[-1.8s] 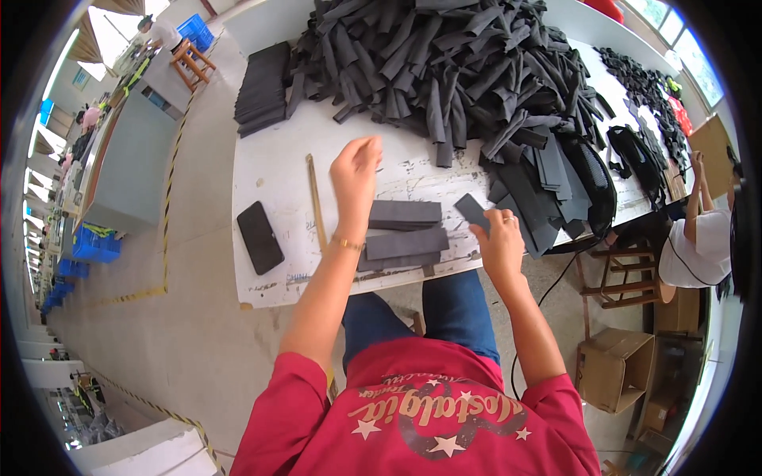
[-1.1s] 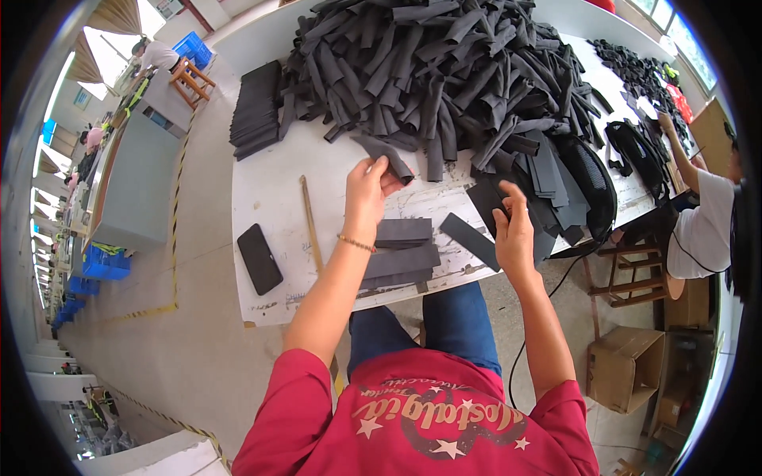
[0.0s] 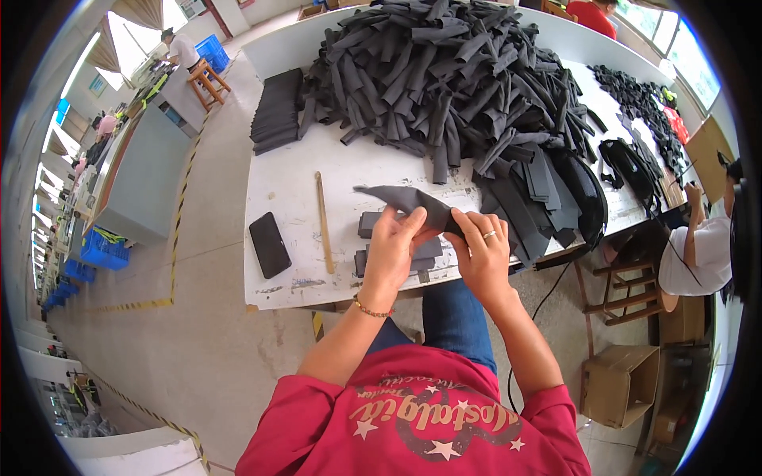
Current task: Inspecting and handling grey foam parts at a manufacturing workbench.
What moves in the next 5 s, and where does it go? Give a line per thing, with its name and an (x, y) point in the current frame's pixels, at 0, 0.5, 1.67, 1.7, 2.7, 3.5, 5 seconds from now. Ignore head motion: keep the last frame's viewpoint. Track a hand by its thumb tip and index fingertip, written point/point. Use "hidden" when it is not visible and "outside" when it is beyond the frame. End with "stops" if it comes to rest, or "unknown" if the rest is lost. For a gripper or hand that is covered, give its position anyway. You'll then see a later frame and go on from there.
grey fabric sleeve: (402, 200) (381, 216) (362, 225) (360, 226) (369, 229) (392, 253) (358, 263)
flat dark foam strip: (451, 221) (435, 243) hidden hidden hidden hidden hidden
left hand: (420, 209)/(421, 200) (412, 209)/(433, 210) (396, 212)/(416, 205) (396, 213)/(415, 205) (345, 214)/(356, 208) (367, 247)/(366, 242) (403, 175)/(412, 175)
right hand: (451, 237)/(458, 210) (437, 256)/(440, 237) (435, 252)/(437, 247) (435, 252)/(437, 247) (424, 244)/(428, 236) (436, 242)/(439, 241) (476, 227)/(493, 209)

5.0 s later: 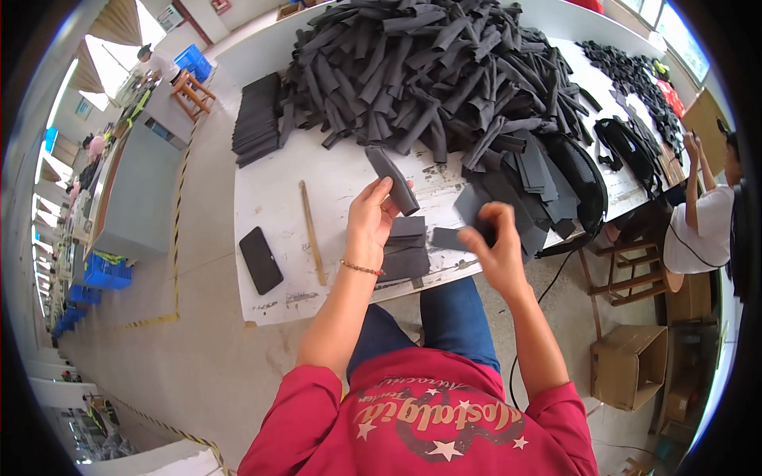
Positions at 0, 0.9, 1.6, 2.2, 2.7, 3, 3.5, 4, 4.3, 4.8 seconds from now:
grey fabric sleeve: (392, 180) (382, 210) (354, 227) (367, 238) (370, 242) (369, 239) (368, 241) (372, 238) (379, 236) (395, 239)
flat dark foam strip: (476, 212) (426, 245) (419, 255) hidden hidden hidden hidden hidden hidden hidden
left hand: (387, 179)/(397, 178) (378, 206)/(387, 203) (378, 216)/(400, 213) (394, 233)/(415, 229) (359, 212)/(378, 211) (375, 221)/(400, 235) (378, 225)/(402, 239) (383, 225)/(405, 234) (350, 227)/(354, 221) (358, 235)/(357, 226)
right hand: (467, 231)/(484, 210) (440, 257)/(435, 241) (417, 266)/(421, 241) (418, 273)/(421, 261) (427, 279)/(433, 274) (421, 275)/(427, 270) (419, 275)/(422, 270) (421, 270)/(424, 265) (429, 260)/(432, 253) (448, 243)/(455, 236)

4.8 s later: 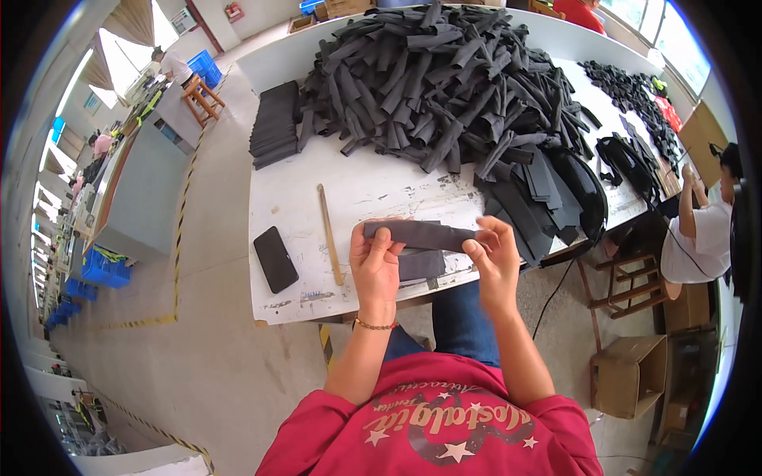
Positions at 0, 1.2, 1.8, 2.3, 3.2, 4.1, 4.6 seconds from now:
grey fabric sleeve: (419, 234) (404, 232) (407, 237) (405, 258) (383, 271) stops
grey fabric sleeve: hidden hidden hidden hidden hidden (417, 184) (427, 205)
flat dark foam strip: (477, 250) (477, 250) (477, 250) (477, 250) (471, 242) (477, 225) (475, 226)
left hand: (382, 230)/(382, 222) (400, 236)/(408, 236) (418, 251)/(424, 259) (360, 245)/(370, 242) (384, 185)/(379, 185) (415, 185)/(425, 184) (427, 209)/(438, 203)
right hand: (468, 239)/(473, 233) (464, 248)/(456, 239) (450, 252)/(447, 255) (446, 254)/(443, 256) (475, 258)/(479, 241) (464, 247)/(477, 227) (475, 241)/(479, 225)

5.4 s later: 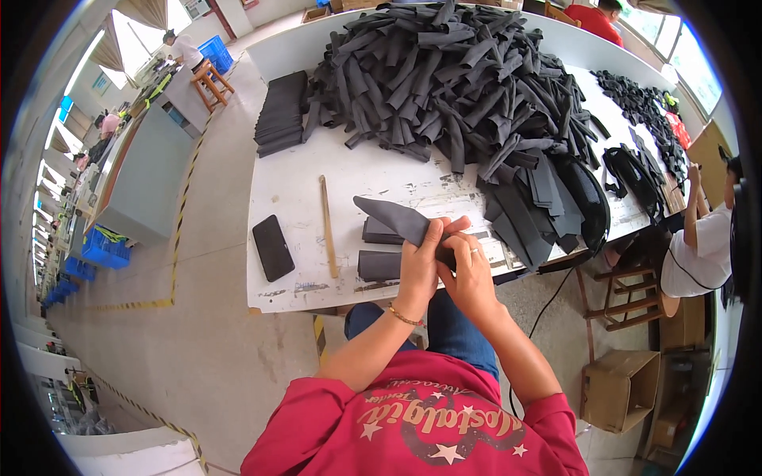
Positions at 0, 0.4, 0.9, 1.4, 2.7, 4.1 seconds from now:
grey fabric sleeve: (402, 221) (401, 230) (406, 230) (406, 230) (397, 241) (419, 263)
left hand: (436, 220)/(449, 223) (423, 222)/(434, 221) (413, 216)/(432, 210) (415, 220)/(433, 214) (362, 214)/(372, 207) (458, 163)/(457, 168)
right hand: (443, 261)/(450, 246) (450, 272)/(455, 260) (451, 264)/(458, 259) (446, 261)/(453, 256) (443, 244)/(451, 244) (501, 243)/(506, 229)

